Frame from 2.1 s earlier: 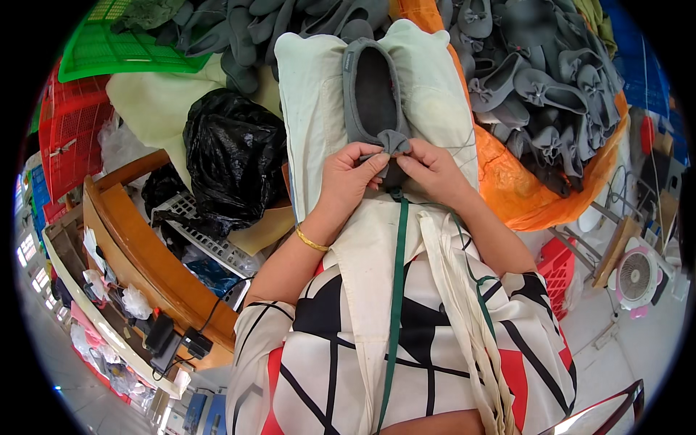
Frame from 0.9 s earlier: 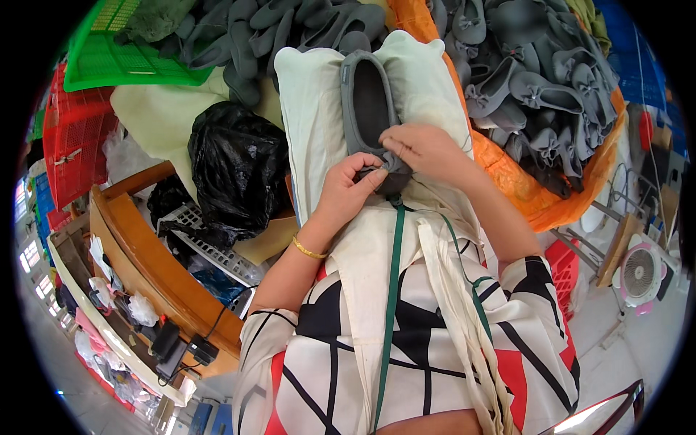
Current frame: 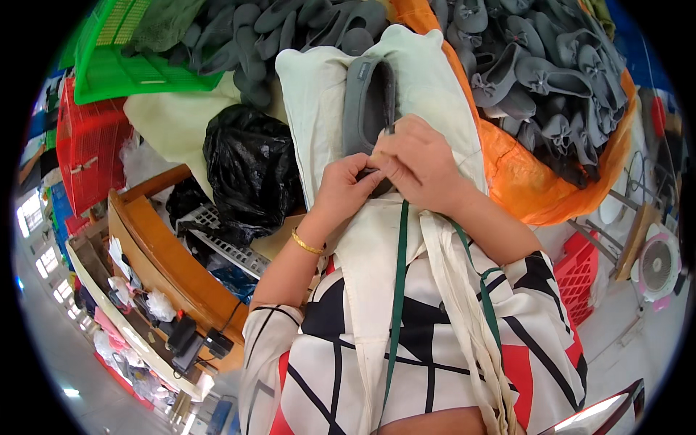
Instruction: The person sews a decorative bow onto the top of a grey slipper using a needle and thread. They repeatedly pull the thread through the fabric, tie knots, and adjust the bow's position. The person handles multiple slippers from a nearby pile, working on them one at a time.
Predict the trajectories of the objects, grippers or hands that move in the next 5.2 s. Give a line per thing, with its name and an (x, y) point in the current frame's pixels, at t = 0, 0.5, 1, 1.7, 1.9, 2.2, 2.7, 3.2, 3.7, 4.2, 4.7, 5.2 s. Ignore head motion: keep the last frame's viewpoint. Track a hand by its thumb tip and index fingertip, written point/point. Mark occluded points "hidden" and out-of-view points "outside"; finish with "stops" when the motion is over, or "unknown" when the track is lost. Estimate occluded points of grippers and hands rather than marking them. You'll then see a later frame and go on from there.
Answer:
grey fabric bow: (368, 172) (392, 178) (388, 180) stops
sewing needle with grey thread: (386, 133) (574, 122) (626, 147) (379, 171) (380, 175) (382, 176) (380, 176) (380, 175) (370, 174) (363, 173) (429, 114) (454, 99)
left hand: (380, 174)/(379, 169) (382, 185)/(385, 176) (373, 186)/(377, 177) (373, 196)/(372, 188) (371, 195)/(371, 188) (371, 195)/(372, 187) (375, 195)/(375, 187) (375, 195)/(373, 188) (376, 194)/(375, 186) (373, 194)/(375, 188) (376, 189)/(374, 181) (374, 189)/(371, 178)
right hand: (379, 154)/(391, 157) (603, 123)/(597, 124) (642, 151)/(637, 163) (395, 176)/(391, 173) (397, 180)/(391, 175) (399, 181)/(392, 175) (396, 179)/(390, 176) (392, 175)/(387, 172) (375, 172)/(381, 162) (368, 170)/(372, 167) (452, 72)/(447, 86) (471, 77)/(464, 79)

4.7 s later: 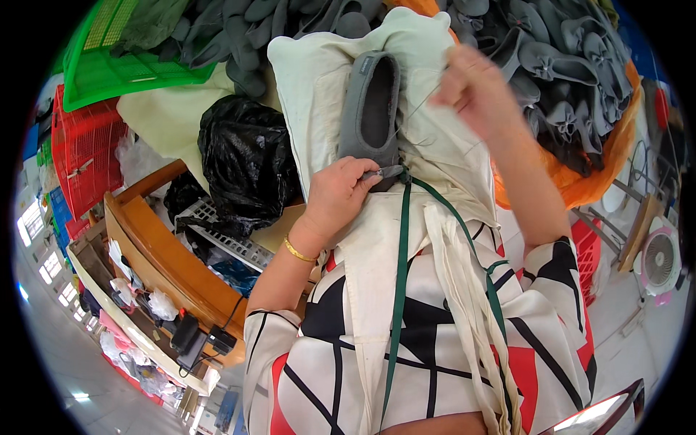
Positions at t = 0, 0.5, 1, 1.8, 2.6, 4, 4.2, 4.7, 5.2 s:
grey fabric bow: (386, 173) (384, 172) (376, 174) (372, 174) (368, 180) (380, 172) (377, 170) (377, 170) (376, 165)
sewing needle with grey thread: (431, 100) (457, 84) (382, 169) (377, 170) (369, 161) (378, 137) (372, 137) (379, 136) (381, 110)
right hand: (455, 56)/(450, 70) (475, 61)/(468, 62) (397, 176)/(394, 170) (392, 185)/(397, 176) (375, 164)/(378, 161) (402, 157)/(398, 151) (394, 161)/(394, 154) (396, 158)/(399, 155) (382, 111)/(400, 120)

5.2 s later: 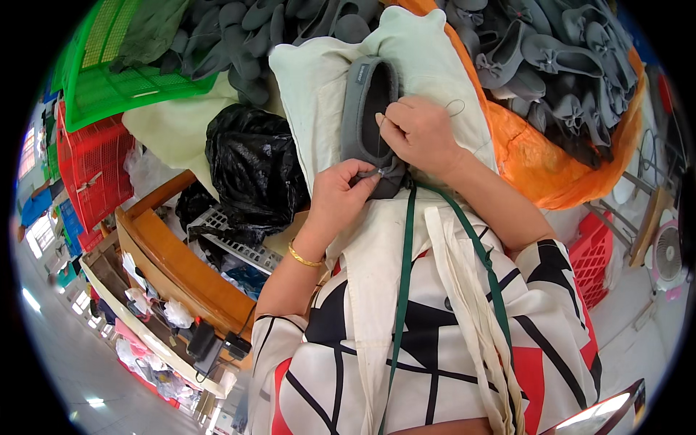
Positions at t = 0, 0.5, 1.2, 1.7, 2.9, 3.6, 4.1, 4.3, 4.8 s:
grey slipper: (368, 122) (367, 133) (351, 125) (336, 140) (375, 117) (349, 142) stops
grey fabric bow: (381, 172) (376, 167) hidden hidden hidden (323, 104) (329, 117) (328, 118) (336, 117)
sewing needle with grey thread: (382, 117) (387, 119) hidden hidden hidden (386, 70) (335, 87) (332, 88) (344, 98)
left hand: (375, 178)/(372, 173) (374, 187)/(343, 175) (323, 162)/(309, 154) (274, 104)/(279, 98) (331, 67)/(326, 62) (304, 112)/(299, 116) (329, 128)/(315, 121) (331, 129)/(316, 122) (327, 123)/(320, 124)
right hand: (383, 118)/(402, 127) (385, 124)/(402, 130) (404, 103)/(422, 111) (450, 91)/(465, 99) (464, 85)/(481, 91) (391, 79)/(391, 63) (348, 120)/(336, 106) (346, 122)/(336, 107) (350, 126)/(364, 119)

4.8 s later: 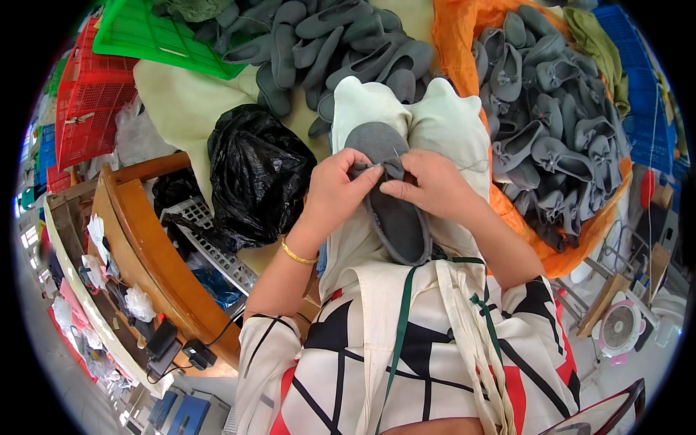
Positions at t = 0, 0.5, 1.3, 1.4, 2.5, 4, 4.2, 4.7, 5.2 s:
grey fabric bow: (384, 169) (379, 156) (382, 158) (382, 157) (368, 158) (367, 161) (366, 161) (366, 160) hidden
sewing needle with grey thread: (397, 154) (411, 139) (434, 188) (434, 187) (396, 174) (376, 163) (375, 163) (376, 162) hidden
left hand: (375, 171)/(366, 169) (369, 147)/(364, 161) (369, 150)/(362, 155) (369, 152)/(361, 154) (372, 154)/(363, 158) (367, 152)/(366, 161) (367, 151)/(366, 160) (367, 151)/(371, 156) (380, 148)/(377, 152)
right hand: (395, 182)/(407, 179) (435, 129)/(420, 138) (475, 174)/(464, 193) (473, 178)/(462, 193) (409, 183)/(408, 182) (390, 176)/(391, 170) (391, 175)/(392, 169) (390, 175)/(391, 169) (391, 154)/(387, 148)

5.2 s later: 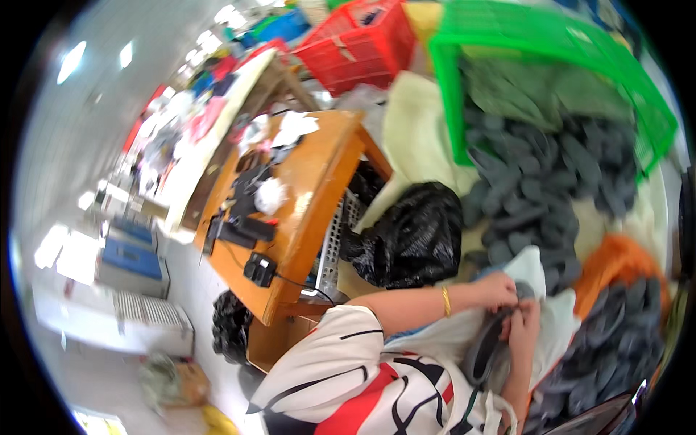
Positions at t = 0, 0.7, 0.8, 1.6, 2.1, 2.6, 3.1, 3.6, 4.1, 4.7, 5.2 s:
grey slipper: (492, 335) (501, 337) (501, 334) (498, 332) (498, 338) (496, 335) (487, 332) (479, 344) (476, 338) (458, 350) (461, 364)
grey fabric bow: hidden hidden hidden hidden (512, 311) hidden hidden hidden hidden hidden (500, 359)
sewing needle with grey thread: hidden hidden hidden hidden (518, 324) (555, 286) (544, 306) hidden hidden hidden (517, 390)
left hand: (513, 302)/(508, 303) (518, 300)/(511, 303) (519, 299)/(512, 303) (513, 302)/(517, 289) (505, 318)/(516, 304) (503, 309)/(516, 295) (502, 307)/(516, 298) (504, 327)/(516, 323) (504, 326)/(511, 325) (484, 342)/(493, 344) (490, 354)/(506, 353)
right hand: (516, 311)/(517, 306) (546, 282)/(540, 287) (550, 292)/(544, 296) (559, 335)/(563, 323) (520, 328)/(525, 328) (554, 292)/(550, 295) (557, 304)/(548, 319) (541, 348)/(527, 356) (536, 355)/(523, 360) (511, 373)/(496, 379) (520, 391)/(523, 391)

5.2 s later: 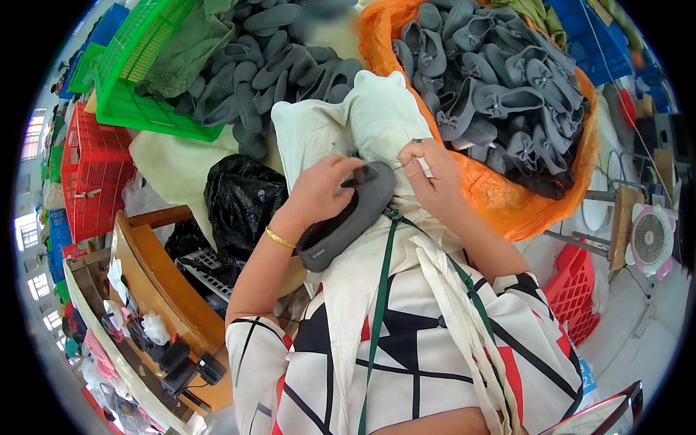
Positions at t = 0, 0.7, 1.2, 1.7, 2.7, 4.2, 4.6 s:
sewing needle with grey thread: (400, 166) (357, 196) (350, 198) (351, 202) (503, 184) (360, 181) (352, 189)
left hand: (353, 183)/(360, 166) (358, 176)/(356, 183) (355, 182)/(352, 187) (351, 180)/(351, 185) (360, 180)/(357, 176) (355, 185)/(352, 191) (349, 181)/(350, 184)
right hand: (403, 163)/(405, 160) (405, 198)/(400, 197) (376, 183)/(373, 180) (426, 153)/(425, 155) (524, 166)/(521, 173) (375, 182)/(372, 179) (371, 179)/(370, 176)

